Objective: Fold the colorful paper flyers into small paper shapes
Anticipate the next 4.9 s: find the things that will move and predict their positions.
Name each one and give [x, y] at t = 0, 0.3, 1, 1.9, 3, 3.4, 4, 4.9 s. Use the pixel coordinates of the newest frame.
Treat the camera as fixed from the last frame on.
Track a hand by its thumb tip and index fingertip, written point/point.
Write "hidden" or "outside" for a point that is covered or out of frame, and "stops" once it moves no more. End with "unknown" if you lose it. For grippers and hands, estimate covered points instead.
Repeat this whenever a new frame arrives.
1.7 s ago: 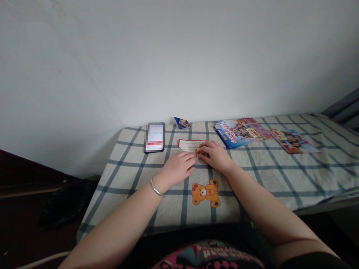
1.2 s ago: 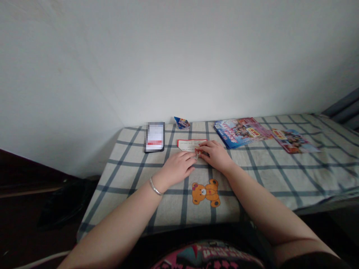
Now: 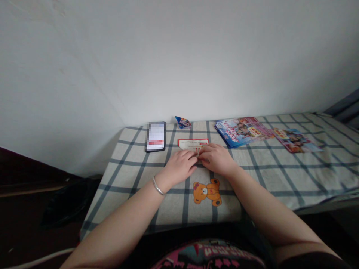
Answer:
right hand: [202, 159]/[199, 160] [202, 158]/[200, 158] [210, 149]/[209, 149] [200, 159]/[199, 160] [209, 147]/[212, 147] [208, 148]/[207, 146] [208, 147]/[210, 150] [208, 148]/[210, 151]

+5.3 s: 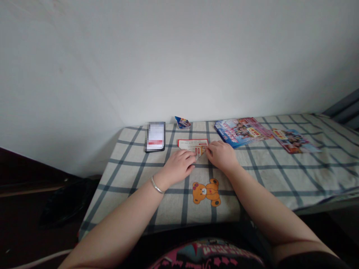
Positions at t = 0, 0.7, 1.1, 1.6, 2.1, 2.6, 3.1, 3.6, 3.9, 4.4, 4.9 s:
left hand: [193, 166]/[196, 163] [192, 165]/[196, 159] [192, 165]/[195, 161] [192, 165]/[195, 161] [192, 165]/[196, 160] [192, 165]/[196, 160] [192, 165]/[196, 160] [192, 164]/[195, 163] [192, 163]/[194, 163] [190, 162]/[193, 155] [189, 160]/[192, 155]
right hand: [207, 148]/[209, 152] [206, 150]/[205, 148] [205, 150]/[203, 149] [205, 150]/[203, 148] [205, 150]/[203, 148] [205, 150]/[203, 147] [205, 150]/[203, 147] [205, 150]/[204, 147] [200, 153]/[198, 153] [202, 153]/[200, 153] [204, 151]/[200, 145]

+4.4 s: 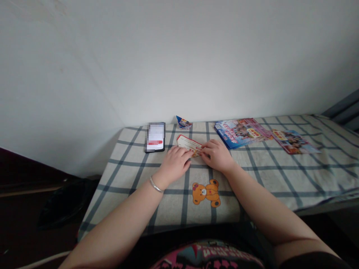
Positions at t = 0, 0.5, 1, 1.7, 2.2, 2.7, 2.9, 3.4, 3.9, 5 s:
folded red, white and blue paper flyer: [190, 146] [192, 149] [190, 151] [191, 157] stops
right hand: [202, 154]/[200, 154] [204, 151]/[200, 146] [201, 156]/[194, 153] [199, 161]/[195, 154] [198, 162]/[195, 160] [199, 164]/[196, 162] [198, 164]/[196, 163] [198, 165]/[196, 164] [197, 164]/[196, 162] [197, 153]/[196, 154]

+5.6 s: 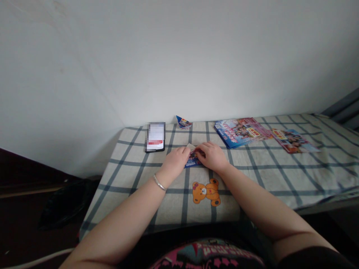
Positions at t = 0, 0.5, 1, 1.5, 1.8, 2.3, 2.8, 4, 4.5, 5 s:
left hand: [189, 154]/[188, 156] [188, 154]/[192, 149] [193, 162]/[196, 155] [195, 163]/[197, 155] [192, 161]/[193, 157] [189, 156]/[185, 156] [187, 154]/[180, 157] [194, 165]/[197, 155] [194, 163]/[194, 154] [193, 162]/[194, 154]

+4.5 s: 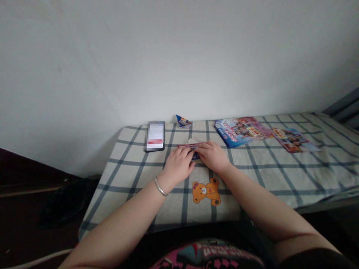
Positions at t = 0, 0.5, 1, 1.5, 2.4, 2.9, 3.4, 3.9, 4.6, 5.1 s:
folded red, white and blue paper flyer: [194, 151] [194, 151] [194, 150] [192, 150] [195, 154] [194, 156] [193, 160] [192, 161] [190, 164] [191, 166]
left hand: [194, 163]/[194, 154] [193, 162]/[194, 153] [193, 161]/[194, 153] [191, 160]/[192, 152] [193, 162]/[192, 157] [192, 160]/[192, 147] [193, 161]/[194, 147] [193, 161]/[189, 151] [194, 160]/[187, 151] [192, 158]/[186, 153]
right hand: [198, 153]/[196, 153] [199, 151]/[198, 151] [206, 147]/[208, 151] [211, 145]/[214, 149] [203, 151]/[202, 143] [201, 154]/[199, 147] [201, 158]/[194, 153] stops

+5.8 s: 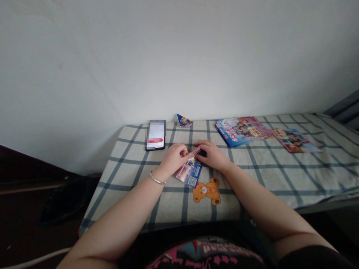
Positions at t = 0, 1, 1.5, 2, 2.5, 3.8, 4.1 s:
folded red, white and blue paper flyer: [191, 165] [201, 143] [194, 145] [194, 148] stops
left hand: [191, 154]/[184, 157] [190, 151]/[188, 137] [187, 151]/[183, 131] unknown
right hand: [197, 156]/[194, 151] [206, 146]/[203, 145] [197, 158]/[192, 153] [197, 159]/[189, 156] [200, 154]/[194, 153] [197, 157]/[195, 157] [196, 158]/[193, 156]

